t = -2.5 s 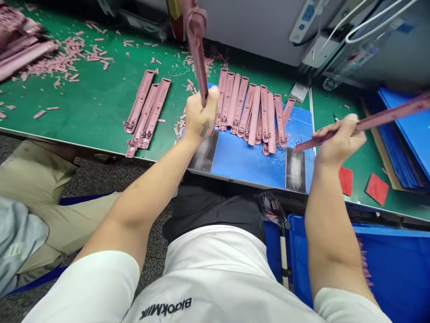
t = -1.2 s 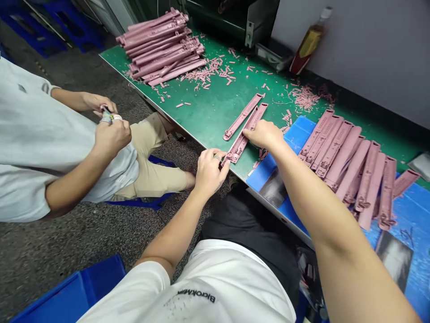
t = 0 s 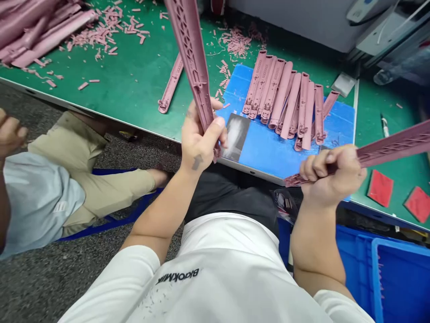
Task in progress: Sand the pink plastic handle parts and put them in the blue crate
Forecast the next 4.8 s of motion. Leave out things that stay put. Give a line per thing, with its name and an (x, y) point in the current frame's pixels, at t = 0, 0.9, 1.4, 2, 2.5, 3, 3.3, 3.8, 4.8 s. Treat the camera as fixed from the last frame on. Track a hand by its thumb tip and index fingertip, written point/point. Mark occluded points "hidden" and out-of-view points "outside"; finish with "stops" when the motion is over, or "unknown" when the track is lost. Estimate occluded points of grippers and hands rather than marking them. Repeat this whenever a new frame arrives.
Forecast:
pink plastic handle part: (193, 63) (273, 78) (296, 84) (295, 87) (215, 94) (218, 87) (216, 90) (220, 88) (185, 71)
pink plastic handle part: (373, 154) outside outside (422, 128) outside (429, 185) (422, 181) (420, 181) (426, 171)
left hand: (225, 115)/(218, 108) (297, 121)/(259, 141) (298, 123)/(259, 142) (294, 124)/(256, 144) (266, 111)/(235, 134) (258, 111)/(231, 133) (256, 109)/(228, 132) (254, 110)/(228, 135) (237, 106)/(232, 113)
right hand: (348, 147)/(331, 166) (381, 150)/(351, 173) (380, 153)/(349, 175) (366, 153)/(343, 174) (417, 167)/(381, 189) (404, 163)/(382, 187) (408, 168)/(382, 187) (408, 166)/(383, 187) outside/(418, 166)

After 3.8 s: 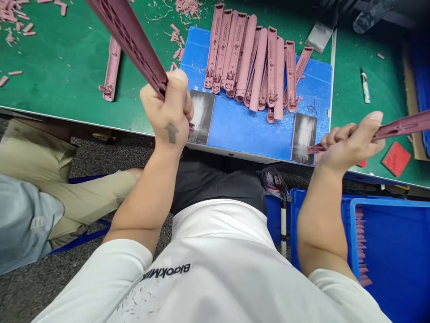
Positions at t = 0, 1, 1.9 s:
pink plastic handle part: (138, 49) (71, 25) outside
pink plastic handle part: (386, 131) (393, 119) (386, 127)
left hand: (187, 73)/(170, 112) (165, 72)/(170, 83) (194, 26)/(181, 76)
right hand: (375, 117)/(354, 146) (404, 108)/(388, 116) (373, 94)/(365, 120)

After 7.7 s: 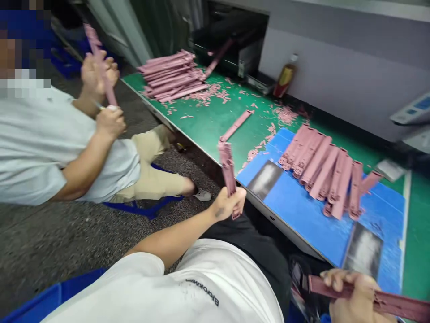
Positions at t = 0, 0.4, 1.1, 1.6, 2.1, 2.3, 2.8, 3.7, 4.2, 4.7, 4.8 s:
pink plastic handle part: (229, 178) (236, 208) (248, 199) (242, 182) (255, 189) (251, 156) (303, 88) (300, 138) (291, 147) (293, 155) (293, 156)
pink plastic handle part: (371, 297) (285, 222) (263, 213) (252, 199) (257, 203) (252, 183) (302, 90) (309, 150) (319, 147) stops
left hand: (249, 189)/(236, 205) (245, 217)/(242, 217) (257, 215)/(257, 215) (255, 193)/(250, 198) (270, 212)/(258, 208) (267, 184)/(253, 189) (326, 92)/(318, 93) (304, 141)/(311, 138) (293, 140)/(302, 141) (298, 133)/(310, 126) (298, 148)/(303, 140)

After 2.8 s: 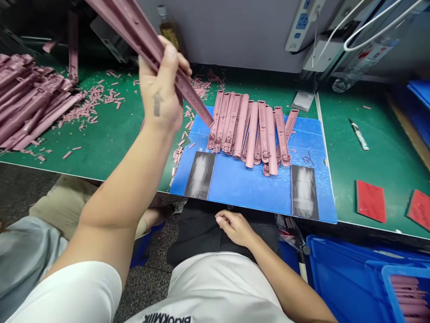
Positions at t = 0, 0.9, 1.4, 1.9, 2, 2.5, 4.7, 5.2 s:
pink plastic handle part: (144, 49) (215, 110) (214, 124) (218, 132) (216, 134) (214, 115) hidden hidden
pink plastic handle part: (160, 52) (235, 116) (241, 109) (241, 109) (238, 108) (252, 112) hidden hidden
left hand: (177, 42)/(172, 49) (221, 111)/(226, 104) (210, 116)/(221, 111) (207, 106)/(215, 93) (213, 124)/(216, 112) (216, 151)/(221, 140) (216, 161)/(230, 172) (220, 169)/(230, 178)
right hand: (217, 218)/(215, 220) (222, 210)/(223, 216) (219, 210)/(221, 216) (243, 129)/(242, 130) (244, 118)/(247, 111) (247, 118)/(259, 120) (236, 188)/(232, 187) (231, 191)/(227, 180)

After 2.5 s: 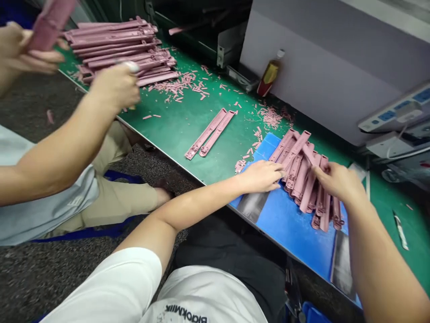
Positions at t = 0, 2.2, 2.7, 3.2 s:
pink plastic handle part: hidden (319, 188) (319, 194) (358, 213)
left hand: (279, 183)/(285, 175) (311, 207)/(307, 218) (311, 216)/(305, 224) (339, 252)/(333, 222)
right hand: (312, 167)/(320, 174) (322, 242)/(295, 229) (314, 242)/(296, 222) unknown

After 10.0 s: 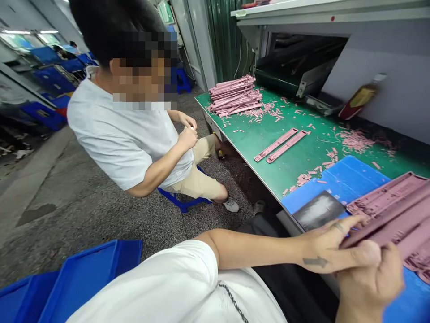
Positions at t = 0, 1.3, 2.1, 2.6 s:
pink plastic handle part: hidden (375, 177) (404, 211) outside
left hand: (382, 259)/(366, 216) (370, 184)/(361, 188) (388, 236)/(392, 241) (401, 225)/(402, 221)

